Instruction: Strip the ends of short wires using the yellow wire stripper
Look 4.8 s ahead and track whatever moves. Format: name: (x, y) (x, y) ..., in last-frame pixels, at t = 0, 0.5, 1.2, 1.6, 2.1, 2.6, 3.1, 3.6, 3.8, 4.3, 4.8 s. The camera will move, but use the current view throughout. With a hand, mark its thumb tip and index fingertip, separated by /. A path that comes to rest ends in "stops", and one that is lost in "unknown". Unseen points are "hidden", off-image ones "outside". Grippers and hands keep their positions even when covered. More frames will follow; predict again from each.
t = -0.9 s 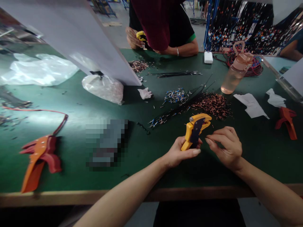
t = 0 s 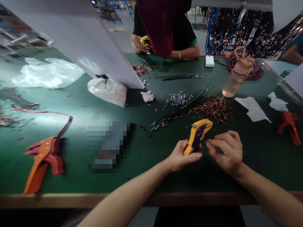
yellow and navy wire stripper: (197, 134) (194, 131) (199, 138) (199, 138) (190, 129) (192, 129) (201, 140) (203, 138) (198, 136) (190, 127) (191, 130)
short black wire piece: (207, 141) (216, 130) (216, 131) (216, 131) (215, 129) (207, 135) hidden hidden hidden hidden (207, 135)
left hand: (205, 157)/(200, 152) (195, 157)/(203, 145) (198, 165)/(206, 153) (202, 162)/(202, 157) (195, 154)/(202, 146) (193, 154)/(203, 139) (198, 168)/(210, 151) (198, 167)/(209, 153) (197, 164)/(206, 152) (193, 151)/(202, 137) (194, 154)/(204, 136)
right hand: (208, 141)/(207, 144) (219, 129)/(217, 137) (217, 130)/(216, 139) (218, 130)/(217, 140) (216, 128)/(216, 137) (209, 132)/(204, 138) (207, 141)/(206, 139) (206, 141)/(208, 140) (206, 141)/(209, 144) (211, 133)/(209, 126) (207, 136)/(206, 140)

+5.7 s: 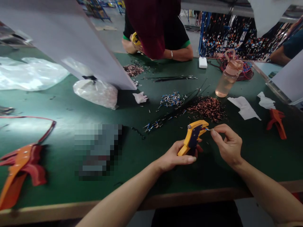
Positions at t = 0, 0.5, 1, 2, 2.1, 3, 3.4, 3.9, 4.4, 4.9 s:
yellow and navy wire stripper: (194, 136) (193, 135) (190, 133) (191, 136) (188, 132) (139, 121) (151, 120) (153, 121) (156, 122) (174, 166)
short black wire piece: (209, 130) (210, 134) (204, 136) (200, 139) (202, 138) hidden hidden hidden hidden hidden
left hand: (194, 162)/(201, 143) (193, 160)/(200, 143) (193, 160)/(201, 141) (199, 155)/(193, 154) (196, 151)/(193, 147) (158, 123)/(155, 119) (170, 130)/(167, 121) (171, 134)/(169, 123) (173, 129)/(171, 121) (188, 186)/(189, 165)
right hand: (212, 131)/(210, 135) (213, 136)/(211, 139) (206, 137)/(206, 141) (204, 140)/(203, 146) (205, 138)/(204, 143) (175, 98)/(174, 98) (168, 106)/(167, 109) (187, 91)/(183, 90) (219, 115)/(210, 111) (220, 139)/(213, 137)

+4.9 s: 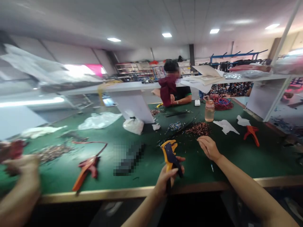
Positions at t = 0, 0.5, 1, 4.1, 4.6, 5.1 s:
yellow and navy wire stripper: (170, 156) (159, 162) (177, 141) (181, 135) (179, 141) (110, 150)
left hand: (177, 169)/(180, 159) (164, 169)/(166, 161) (181, 149)/(185, 143) (187, 145)/(189, 136) (182, 156)/(188, 148) (131, 148)/(127, 141)
right hand: (200, 143)/(196, 142) (200, 143)/(196, 143) (197, 149)/(192, 148) unknown

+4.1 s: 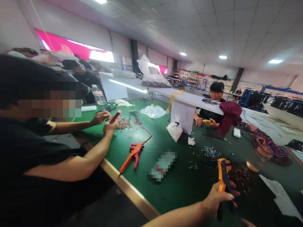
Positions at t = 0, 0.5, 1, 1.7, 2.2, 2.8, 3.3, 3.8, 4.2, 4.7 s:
yellow and navy wire stripper: (224, 178) (222, 188) (166, 161) (216, 176) (214, 172) (223, 187) (220, 184) (226, 190) (228, 194) (229, 198)
left hand: (232, 201)/(233, 186) (227, 219)/(231, 206) (181, 170)/(177, 156) (216, 192)/(221, 183) (216, 187)/(219, 181) (224, 208)/(228, 199) (221, 200)/(224, 191) (222, 208)/(232, 201) (222, 216)/(233, 210) (225, 219)/(234, 214)

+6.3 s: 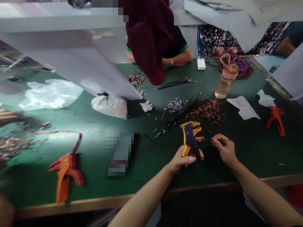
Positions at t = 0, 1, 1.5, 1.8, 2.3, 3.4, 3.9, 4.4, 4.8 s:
yellow and navy wire stripper: (190, 137) (194, 138) (188, 134) (188, 134) (193, 139) (200, 144) (200, 144) (188, 138) (195, 140)
long thin black wire: (213, 140) hidden hidden hidden (226, 146) (226, 159) (226, 161) (224, 151) (221, 148)
left hand: (193, 161)/(201, 141) (195, 163)/(203, 143) (193, 158)/(199, 138) (193, 156)/(197, 137) (196, 162)/(201, 144) (206, 164)/(203, 156) (206, 162)/(199, 159) (197, 160)/(200, 146) (200, 162)/(205, 147)
right hand: (211, 139)/(211, 142) (208, 141)/(209, 141) (220, 130)/(220, 132) (219, 132)/(219, 132) (213, 141)/(213, 144) (207, 147)/(207, 151) (206, 149)/(205, 151) (209, 144)/(208, 148) (206, 145)/(205, 148)

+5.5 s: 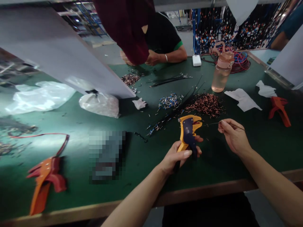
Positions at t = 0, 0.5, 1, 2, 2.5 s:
yellow and navy wire stripper: (188, 131) (193, 136) (192, 137) (179, 129) (184, 133)
long thin black wire: (230, 124) (227, 126) (226, 126) (226, 137) (223, 155)
left hand: (191, 153)/(199, 139) (189, 158)/(201, 145) (195, 159)/(201, 147) (188, 149)/(194, 134) (185, 153)/(196, 143)
right hand: (218, 123)/(218, 125) (216, 123)/(217, 126) (214, 125)/(215, 128) (209, 132)/(210, 137) (201, 134)/(195, 135)

